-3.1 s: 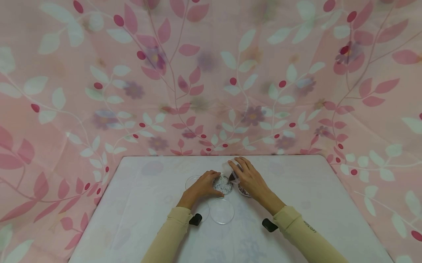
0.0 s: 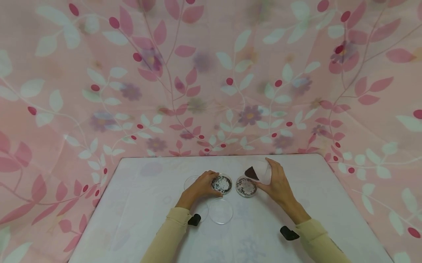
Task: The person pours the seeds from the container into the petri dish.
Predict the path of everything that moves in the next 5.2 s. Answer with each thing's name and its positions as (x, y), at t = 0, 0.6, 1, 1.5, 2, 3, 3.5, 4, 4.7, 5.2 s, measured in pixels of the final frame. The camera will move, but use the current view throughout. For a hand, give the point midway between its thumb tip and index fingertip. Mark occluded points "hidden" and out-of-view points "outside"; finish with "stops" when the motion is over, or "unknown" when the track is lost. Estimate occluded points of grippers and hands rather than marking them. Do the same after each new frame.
clear plastic seed container: (258, 172) (277, 176) (283, 183) (281, 189) stops
right hand: (260, 172) (280, 178) (285, 185) (285, 190) (284, 190) (287, 187) (270, 182) (229, 202) (219, 212) (219, 212)

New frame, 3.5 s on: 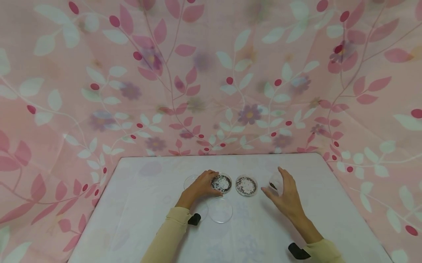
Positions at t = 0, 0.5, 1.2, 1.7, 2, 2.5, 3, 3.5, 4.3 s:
clear petri dish lid: (220, 210) (220, 210) (220, 210) (220, 210) (220, 210) (225, 206) (233, 185) (238, 176) (235, 178)
right hand: (270, 181) (229, 201) (219, 211) (218, 211) (219, 211) (224, 206) (232, 185) (237, 175) (234, 177)

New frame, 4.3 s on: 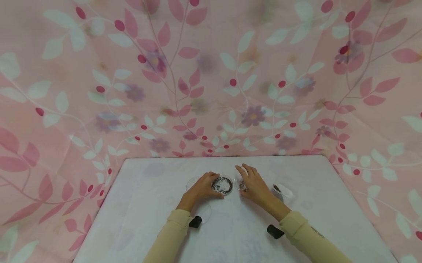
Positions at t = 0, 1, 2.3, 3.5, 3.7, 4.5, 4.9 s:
clear petri dish lid: (238, 180) (231, 181) (225, 183) stops
left hand: (221, 187) (222, 187) (223, 188) (213, 187) (213, 187) (200, 185) (194, 188)
right hand: (237, 179) (232, 180) (224, 181) (217, 186) stops

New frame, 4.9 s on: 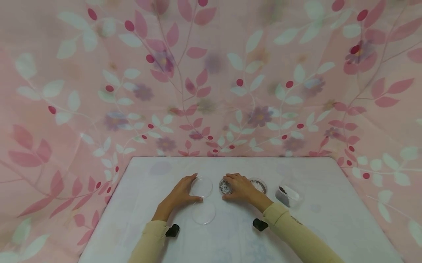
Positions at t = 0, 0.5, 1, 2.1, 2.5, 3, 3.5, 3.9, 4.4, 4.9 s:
right hand: (222, 188) (222, 188) (222, 189) (248, 174) (283, 176) (296, 189) (295, 194) (294, 195) (295, 194) (291, 189)

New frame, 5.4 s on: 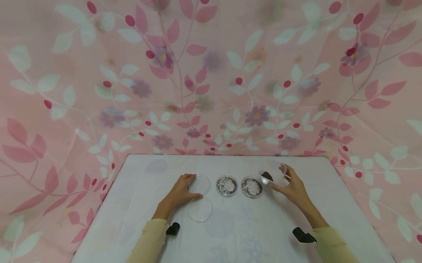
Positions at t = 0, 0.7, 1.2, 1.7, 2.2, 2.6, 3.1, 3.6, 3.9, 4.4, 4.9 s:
clear plastic seed container: (274, 175) (238, 167) (219, 170) (210, 174) (208, 174) (207, 174) stops
right hand: (274, 175) (239, 168) (219, 171) (212, 174) (210, 173) stops

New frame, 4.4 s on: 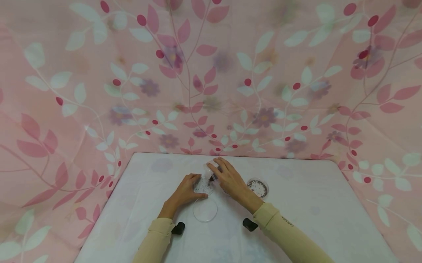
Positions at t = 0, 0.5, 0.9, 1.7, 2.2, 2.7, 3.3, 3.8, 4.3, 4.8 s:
clear plastic seed container: (210, 174) (211, 174) (211, 174) (211, 174) (212, 174) (215, 173) (225, 171) (249, 169) (278, 176) (294, 188)
right hand: (213, 172) (213, 173) (214, 172) (214, 172) (215, 174) (218, 174) (227, 172) (250, 172) (280, 177) (298, 188)

